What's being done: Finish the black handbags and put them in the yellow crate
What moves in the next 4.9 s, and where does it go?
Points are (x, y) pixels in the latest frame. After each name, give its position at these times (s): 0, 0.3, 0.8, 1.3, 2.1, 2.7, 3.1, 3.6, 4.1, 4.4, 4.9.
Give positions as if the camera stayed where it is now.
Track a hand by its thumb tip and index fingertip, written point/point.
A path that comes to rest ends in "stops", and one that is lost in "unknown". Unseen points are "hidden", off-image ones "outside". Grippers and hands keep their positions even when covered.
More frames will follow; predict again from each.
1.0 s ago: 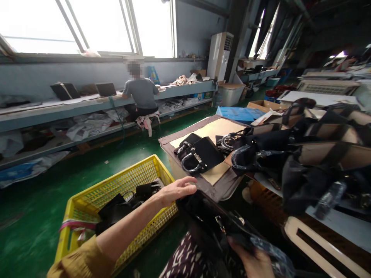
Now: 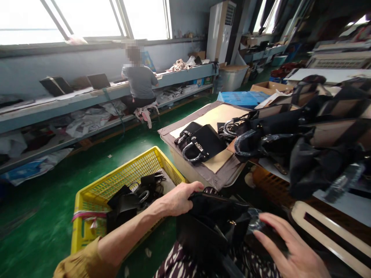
black handbag with plastic-wrapped handles: (213, 232) (210, 228) (214, 227) (216, 225) (215, 222) (216, 223) stops
left hand: (189, 205)/(206, 193) (182, 199)/(200, 192) (194, 195)/(203, 189) (188, 197)/(199, 191) (197, 197)/(200, 193) (208, 199)/(205, 197) (207, 196)/(203, 199) (208, 196)/(205, 196) (208, 195)/(207, 196) (210, 197)/(209, 197) (211, 197)/(211, 198)
right hand: (258, 233)/(256, 218) (234, 218)/(229, 208) (232, 225)/(231, 218) (236, 219)/(234, 219) (235, 211)/(232, 210) (235, 215)/(229, 201) (239, 207)/(234, 207) (238, 209)/(235, 212) (240, 209)/(237, 215) (237, 207)/(236, 214) (230, 202)/(229, 209)

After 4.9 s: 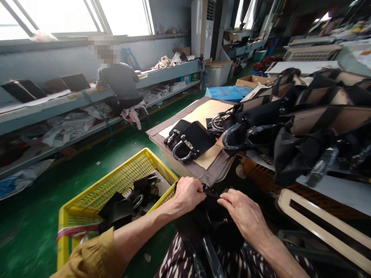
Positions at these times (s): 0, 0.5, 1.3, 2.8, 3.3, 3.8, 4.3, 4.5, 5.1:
black handbag with plastic-wrapped handles: (210, 222) (207, 224) (212, 224) (217, 234) (218, 234) (219, 236) (218, 235) (218, 235) (214, 231)
left hand: (203, 195)/(202, 196) (203, 195)/(202, 198) (188, 194)/(197, 183) (200, 203)/(196, 202) (195, 195)/(194, 195) (196, 197)/(201, 197) (196, 197)/(202, 196) (196, 197)/(202, 195) (190, 195)/(196, 188)
right hand: (221, 199)/(221, 205) (213, 196)/(213, 199) unknown

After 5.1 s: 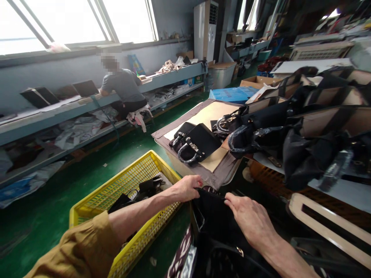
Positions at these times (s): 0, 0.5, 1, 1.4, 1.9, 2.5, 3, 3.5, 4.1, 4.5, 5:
black handbag with plastic-wrapped handles: (221, 236) (222, 235) (225, 237) (226, 241) (228, 241) (223, 220) (229, 210) (228, 245) (230, 246) (230, 246) (235, 249)
left hand: (197, 198)/(202, 191) (201, 199)/(204, 199) (204, 200)/(206, 200) (204, 200)/(208, 196) (202, 202)/(207, 194) (212, 199)/(211, 186) (202, 176)/(210, 177) (212, 215)/(216, 201) (219, 206)/(221, 206) (220, 206)/(221, 208) (224, 207)/(221, 210)
right hand: (228, 202)/(229, 208) (226, 197)/(227, 201) (223, 198)/(226, 205) (213, 199)/(213, 208) (211, 198)/(212, 205) (220, 179)/(223, 187) (242, 178)/(249, 193) (238, 214)/(245, 231) (237, 215)/(248, 231) (236, 215)/(251, 226) (239, 219)/(253, 226)

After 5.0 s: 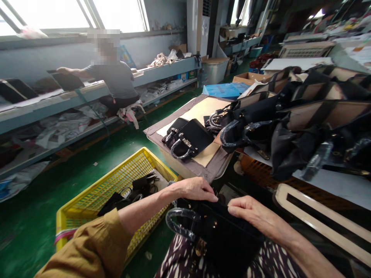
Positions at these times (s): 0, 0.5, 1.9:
black handbag with plastic-wrapped handles: (226, 239) (226, 242) (218, 235)
left hand: (216, 201)/(213, 203) (217, 201)/(206, 204) (201, 196)/(197, 201)
right hand: (229, 211)/(243, 217) (226, 208)/(241, 218) (218, 204)/(229, 216)

